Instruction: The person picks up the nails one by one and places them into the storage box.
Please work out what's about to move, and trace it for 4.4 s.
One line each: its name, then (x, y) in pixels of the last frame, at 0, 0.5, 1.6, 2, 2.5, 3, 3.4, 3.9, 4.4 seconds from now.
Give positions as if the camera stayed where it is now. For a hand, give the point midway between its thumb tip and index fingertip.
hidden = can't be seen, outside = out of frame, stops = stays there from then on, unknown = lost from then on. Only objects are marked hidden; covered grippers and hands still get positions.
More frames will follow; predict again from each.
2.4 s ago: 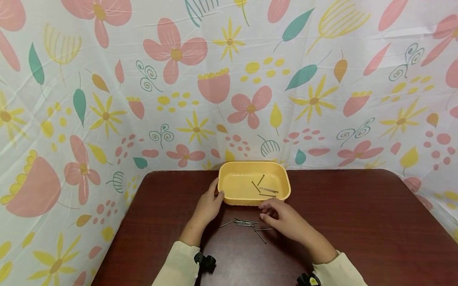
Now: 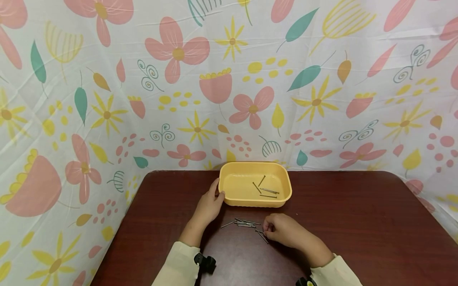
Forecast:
metal nail: (263, 232) (263, 232) (262, 231) (261, 228) (261, 222) (261, 216) (262, 210) (263, 203) (263, 195)
right hand: (273, 233) (273, 233) (273, 233) (272, 229) (269, 222) (269, 218) (269, 213) (270, 206) (271, 196)

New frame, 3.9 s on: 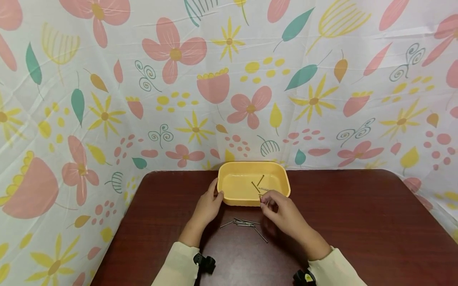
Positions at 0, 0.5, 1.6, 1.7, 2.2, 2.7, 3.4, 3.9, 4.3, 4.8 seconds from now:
metal nail: (261, 202) (262, 194) (259, 178) (259, 177) (257, 175) (257, 194) stops
right hand: (269, 205) (270, 196) (267, 178) (266, 178) (265, 176) (262, 169) (263, 171) (263, 175) (263, 180) (264, 190)

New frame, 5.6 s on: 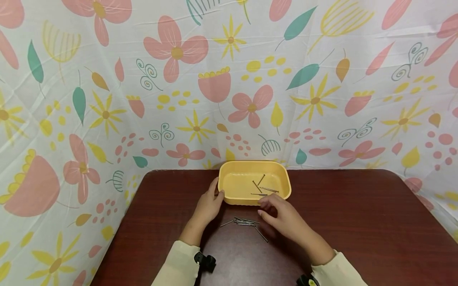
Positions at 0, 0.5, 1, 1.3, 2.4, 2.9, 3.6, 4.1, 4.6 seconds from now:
right hand: (266, 209) (267, 224) (269, 233) (270, 234) (274, 234) stops

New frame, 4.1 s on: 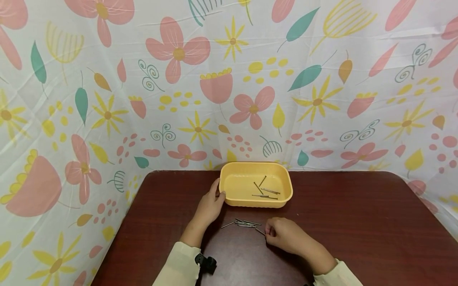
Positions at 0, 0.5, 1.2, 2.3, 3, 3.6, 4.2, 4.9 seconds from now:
metal nail: (263, 233) (262, 233) (263, 229) (265, 207) (266, 193) (265, 183) (266, 176) (266, 174)
right hand: (277, 237) (276, 236) (274, 230) (275, 212) (277, 198) (275, 189) (275, 181) (275, 176)

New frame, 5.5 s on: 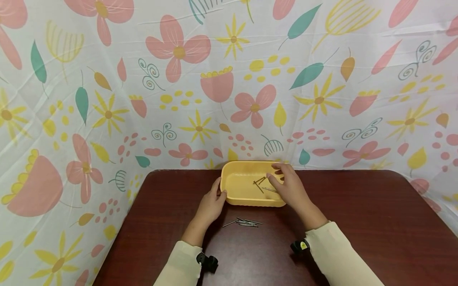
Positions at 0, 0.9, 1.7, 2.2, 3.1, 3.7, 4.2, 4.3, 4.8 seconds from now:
right hand: (277, 170) (276, 175) (272, 187) (268, 196) (259, 216) (258, 220) stops

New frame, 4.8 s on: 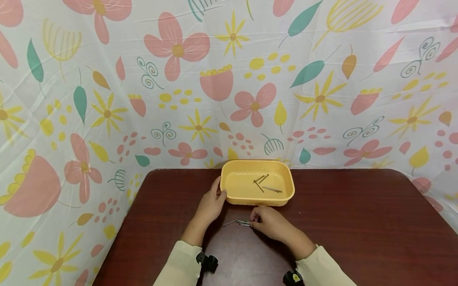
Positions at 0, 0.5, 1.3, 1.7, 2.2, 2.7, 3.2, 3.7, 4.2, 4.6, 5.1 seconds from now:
metal nail: (245, 221) (245, 221) (245, 221) (246, 222) (247, 222) (246, 221) (246, 220) (246, 218) (246, 215) (247, 210) (248, 203)
right hand: (259, 223) (261, 224) (261, 224) (260, 223) (260, 223) (260, 223) (260, 223) (259, 220) (259, 218) (260, 213) (261, 206)

